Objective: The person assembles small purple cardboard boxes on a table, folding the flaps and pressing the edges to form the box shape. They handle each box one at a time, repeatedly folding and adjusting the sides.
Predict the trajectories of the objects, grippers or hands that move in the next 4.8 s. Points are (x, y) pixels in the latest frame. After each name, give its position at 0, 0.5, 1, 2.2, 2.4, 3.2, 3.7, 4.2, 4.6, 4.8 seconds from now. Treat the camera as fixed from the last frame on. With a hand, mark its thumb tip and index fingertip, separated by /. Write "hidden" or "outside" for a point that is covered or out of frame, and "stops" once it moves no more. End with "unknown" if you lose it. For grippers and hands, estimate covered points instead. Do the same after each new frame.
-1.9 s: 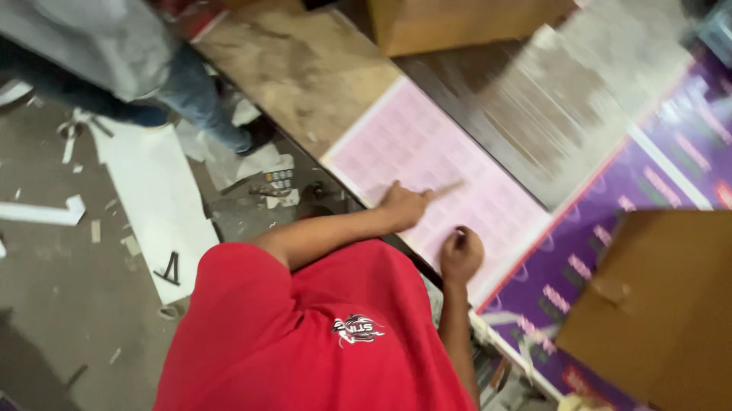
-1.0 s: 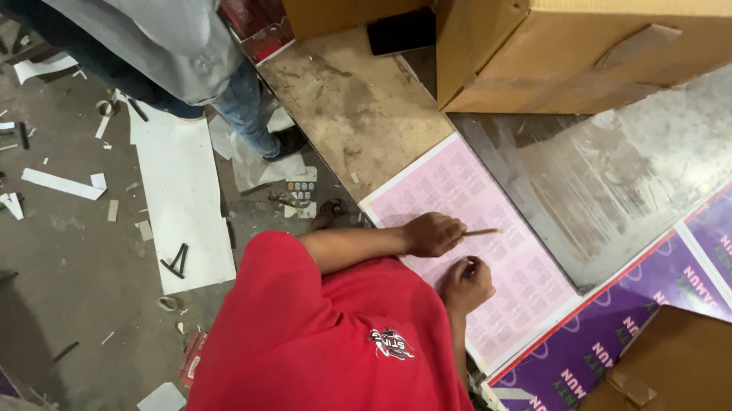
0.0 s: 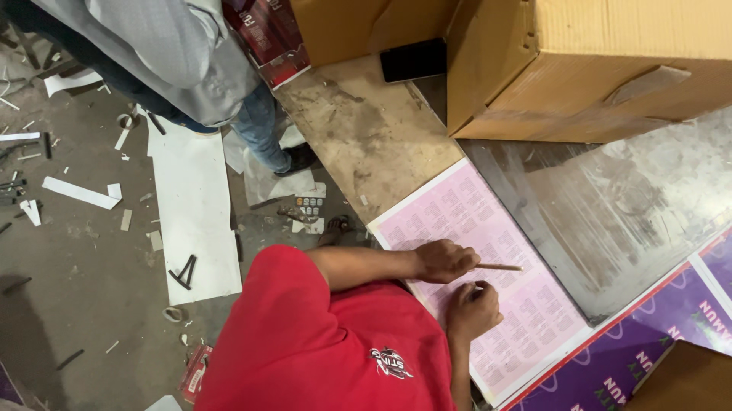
thin wooden stick: (495, 267) (492, 271) (488, 257) (493, 257) (493, 256) (500, 253) (503, 237) (478, 237) (476, 260) (453, 270)
left hand: (469, 268)/(473, 260) (466, 269)/(472, 263) (467, 265)/(467, 257) (468, 265)/(470, 257) (468, 265)/(471, 256) (477, 261)/(478, 254) (485, 248)/(485, 241) (460, 255)/(465, 243) (463, 266)/(467, 258) (441, 285)/(453, 269)
right hand: (468, 283)/(475, 285) (470, 283)/(475, 285) (470, 282)/(474, 285) (471, 282)/(474, 284) (471, 282)/(475, 284) (475, 278)/(481, 280) (485, 270)/(492, 272) (492, 258)/(500, 259) (490, 257)/(498, 261) (484, 254)/(491, 260)

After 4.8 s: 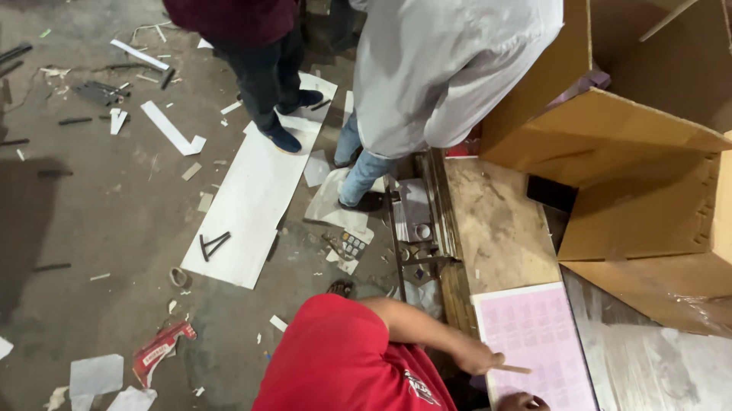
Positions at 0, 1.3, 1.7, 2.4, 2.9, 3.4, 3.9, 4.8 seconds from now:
thin wooden stick: (511, 369) (482, 348) (487, 361) (508, 364) (514, 352) (511, 353) (507, 357) (504, 360)
left hand: (497, 377)/(508, 367) (462, 362)/(463, 349) (465, 367)/(468, 355) (488, 363)/(484, 358) (506, 358)/(503, 348) (504, 360)/(507, 349) (498, 362)/(498, 352) (494, 364)/(495, 355)
right hand: (530, 367)/(532, 376) (498, 371)/(504, 373) (480, 376)/(486, 381) (485, 383)/(485, 391) (496, 382)/(497, 389) (499, 382)/(502, 388) (494, 384)/(495, 390) (491, 384)/(491, 391)

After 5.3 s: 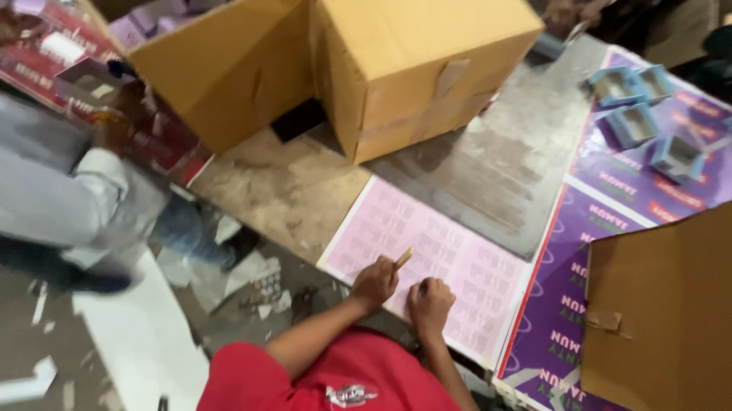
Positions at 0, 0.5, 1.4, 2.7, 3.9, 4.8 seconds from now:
thin wooden stick: (401, 260) (402, 253) (393, 272) (407, 275) (387, 283) (381, 288)
left hand: (398, 269)/(393, 264) (398, 266)/(392, 262) (401, 270)/(396, 268) (408, 270)/(402, 264) (395, 276)/(390, 275) (390, 278)/(385, 277)

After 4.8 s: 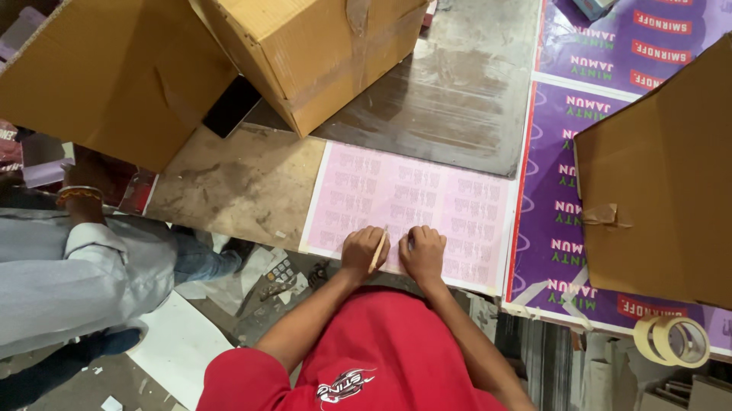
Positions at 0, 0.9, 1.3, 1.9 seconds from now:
thin wooden stick: (379, 250) (365, 263) (368, 261) (386, 208)
left hand: (385, 237)/(379, 239) (384, 241)/(374, 246) (374, 242)/(368, 245) (376, 231)/(372, 218)

